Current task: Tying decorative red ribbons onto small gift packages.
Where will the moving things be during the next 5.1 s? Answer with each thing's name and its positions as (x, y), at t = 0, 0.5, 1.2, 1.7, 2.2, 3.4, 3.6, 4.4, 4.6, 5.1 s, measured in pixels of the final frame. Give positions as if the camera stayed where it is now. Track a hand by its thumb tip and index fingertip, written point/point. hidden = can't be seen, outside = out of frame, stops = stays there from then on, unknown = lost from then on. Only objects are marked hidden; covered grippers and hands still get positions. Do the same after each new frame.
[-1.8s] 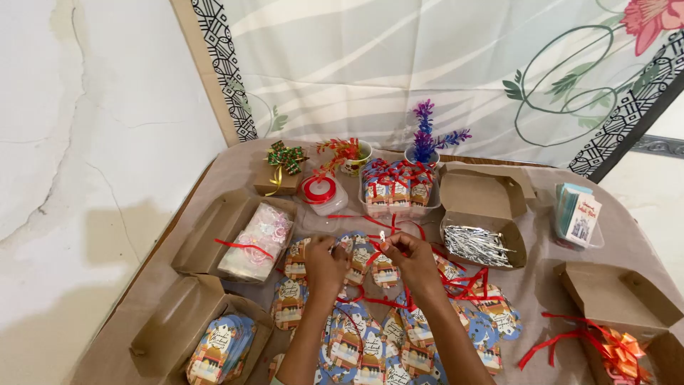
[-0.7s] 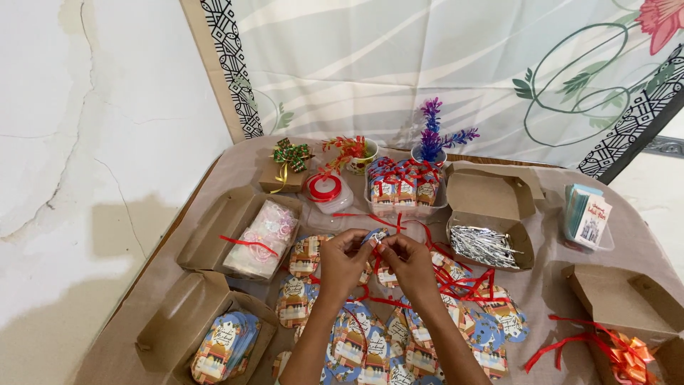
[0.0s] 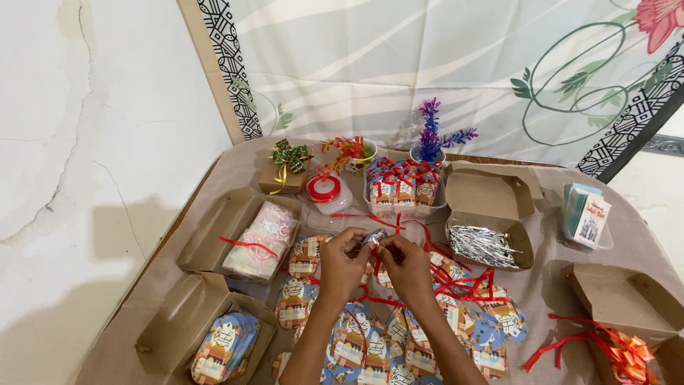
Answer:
printed mosque gift tag: (371, 246) (371, 245) (373, 244) (371, 244) (376, 262) (379, 269) stops
red ribbon bow with twist tie: (376, 253) (375, 254) (380, 254) (373, 251) (380, 245) (386, 249) (388, 250) stops

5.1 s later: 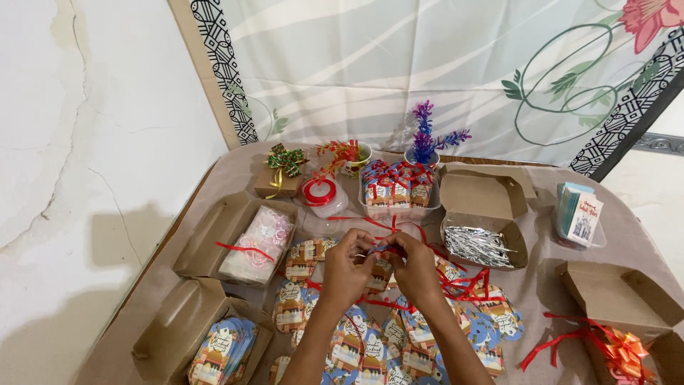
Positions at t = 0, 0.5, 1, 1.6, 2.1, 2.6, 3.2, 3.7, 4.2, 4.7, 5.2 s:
printed mosque gift tag: (378, 268) (378, 268) (377, 265) (377, 261) (374, 256) (372, 255) (369, 255) (360, 248) (367, 254) stops
red ribbon bow with twist tie: (387, 248) (382, 243) (380, 245) (384, 244) (378, 240) (377, 239) (372, 237) (362, 231) (369, 235) stops
left hand: (377, 255)/(372, 241) (378, 257)/(374, 244) (377, 259)/(378, 248) (382, 254)/(375, 254) (372, 246)/(371, 250) (375, 243)/(371, 234) (369, 237)/(370, 237) (361, 236)/(364, 235) (365, 234)/(368, 233) stops
right hand: (385, 254)/(380, 244) (383, 254)/(379, 248) (386, 248)/(384, 245) (380, 249)/(379, 245) (384, 245)/(380, 239) (385, 244)/(381, 245) (386, 242)/(382, 240) (368, 253)/(367, 254) (375, 242)/(375, 244) (372, 247)/(374, 250) (368, 249)/(371, 249)

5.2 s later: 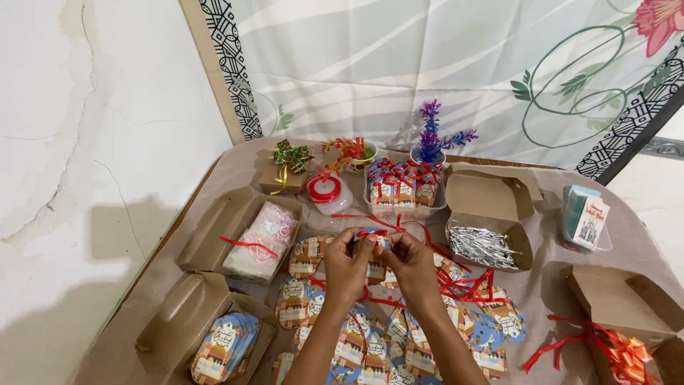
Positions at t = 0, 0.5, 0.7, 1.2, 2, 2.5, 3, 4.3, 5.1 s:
printed mosque gift tag: (373, 255) (373, 253) (375, 254) (370, 255) (367, 254) (362, 253) (365, 250) (383, 189) (405, 182)
red ribbon bow with twist tie: (373, 235) (369, 235) (373, 235) (368, 237) (362, 236) (358, 234) (366, 234) (398, 173) (412, 167)
left hand: (374, 235)/(375, 233) (368, 235)/(371, 236) (373, 235)/(375, 235) (376, 239)/(371, 238) (361, 234)/(363, 239) (357, 233)/(359, 236) (356, 249)/(356, 245) (348, 238)/(348, 240) (350, 236)/(351, 240)
right hand: (373, 248)/(376, 248) (372, 249)/(375, 247) (373, 248)/(376, 247) (368, 252)/(373, 250) (366, 254)/(371, 252) (364, 259)/(370, 255) (376, 248)/(379, 256) (401, 196)/(395, 198) (410, 195)/(412, 190)

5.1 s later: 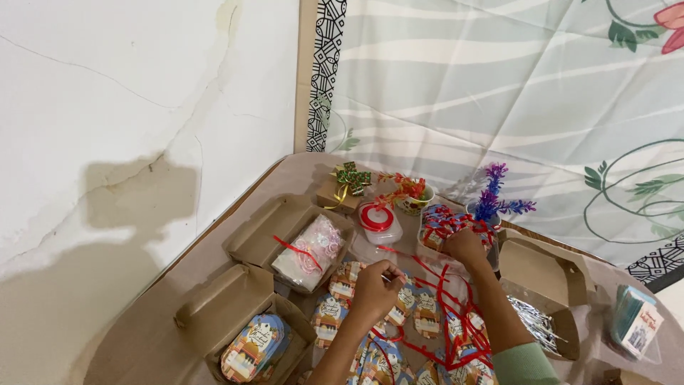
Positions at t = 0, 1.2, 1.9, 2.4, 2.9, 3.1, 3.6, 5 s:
printed mosque gift tag: (453, 236) (446, 223) (455, 231) (458, 232) (454, 234) stops
red ribbon bow with twist tie: (462, 224) (451, 208) (462, 219) (465, 222) (463, 221) stops
right hand: (454, 250)/(458, 246) (437, 277)/(441, 270) (450, 245)/(455, 248) (459, 246)/(448, 247) (466, 238)/(463, 237) (451, 244)/(455, 241) (461, 241)/(457, 232) (461, 236)/(456, 234)

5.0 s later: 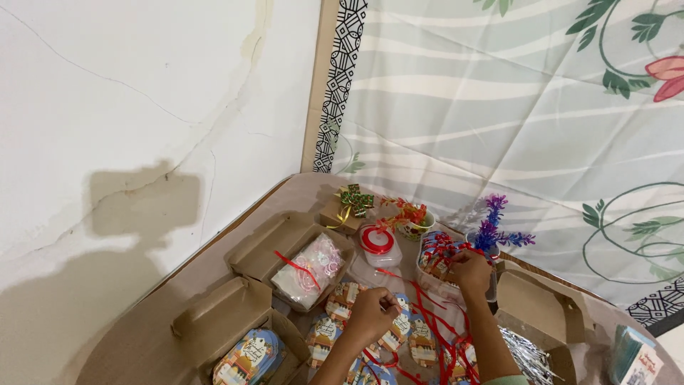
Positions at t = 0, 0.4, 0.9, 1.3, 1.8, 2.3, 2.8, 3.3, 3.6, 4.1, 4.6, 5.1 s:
printed mosque gift tag: (447, 263) (447, 262) (447, 260) (446, 261) (449, 260) (461, 271) stops
red ribbon bow with twist tie: (454, 248) (455, 249) (455, 246) (453, 247) (455, 246) (466, 258) stops
red ribbon strip: hidden hidden hidden hidden hidden (435, 315) (434, 306) (412, 311) (412, 309) (441, 322) (421, 326) (411, 338)
silver twist tie: (386, 306) (385, 307) (385, 306) (386, 305) (386, 305) (391, 307) (394, 307) (404, 303) (391, 297) (377, 294) (409, 315) (411, 316)
left hand: (399, 308)/(397, 311) (398, 308)/(398, 311) (397, 308)/(397, 312) (397, 307)/(397, 311) (399, 308)/(399, 312) (403, 309)/(403, 308) (407, 311)/(409, 310) (413, 309)/(414, 293) (402, 304)/(406, 296) (388, 297)/(391, 287) (419, 317)/(428, 328) (412, 319)/(417, 332)
right hand: (456, 264)/(451, 261) (462, 268)/(455, 263) (447, 260)/(443, 262) (445, 261)/(441, 263) (452, 257)/(455, 255) (456, 324)/(462, 323) (441, 323)/(443, 317) (412, 328)/(410, 314) (420, 326)/(420, 312) (448, 327)/(442, 313) (441, 332)/(433, 327) (435, 340)/(426, 337)

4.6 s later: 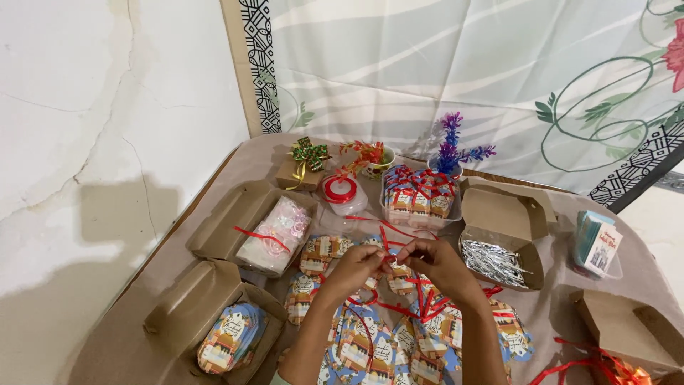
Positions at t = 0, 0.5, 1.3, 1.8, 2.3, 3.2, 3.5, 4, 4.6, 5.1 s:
red ribbon strip: (388, 261) (381, 274) (390, 258) (387, 251) (392, 248) (389, 241) (388, 243) (388, 245) (388, 244) (394, 239)
silver twist tie: (374, 255) (375, 255) (378, 255) (386, 252) (389, 250) (387, 243) stops
left hand: (383, 254)/(395, 261) (380, 257)/(387, 267) (380, 241)/(382, 246) (375, 237)/(378, 242) (382, 239)/(382, 241) (385, 242)/(381, 238) (385, 243)/(380, 239) (388, 247)/(381, 241) (388, 246)/(381, 239) (384, 241)/(379, 236)
right hand: (404, 262)/(396, 260) (399, 271)/(390, 271) (396, 275)/(397, 275) (393, 259)/(397, 262) (403, 253)/(405, 253) (392, 246)/(394, 243) (390, 245)/(393, 242) (390, 249)/(395, 247) (389, 247)/(390, 244) (403, 247)/(409, 223)

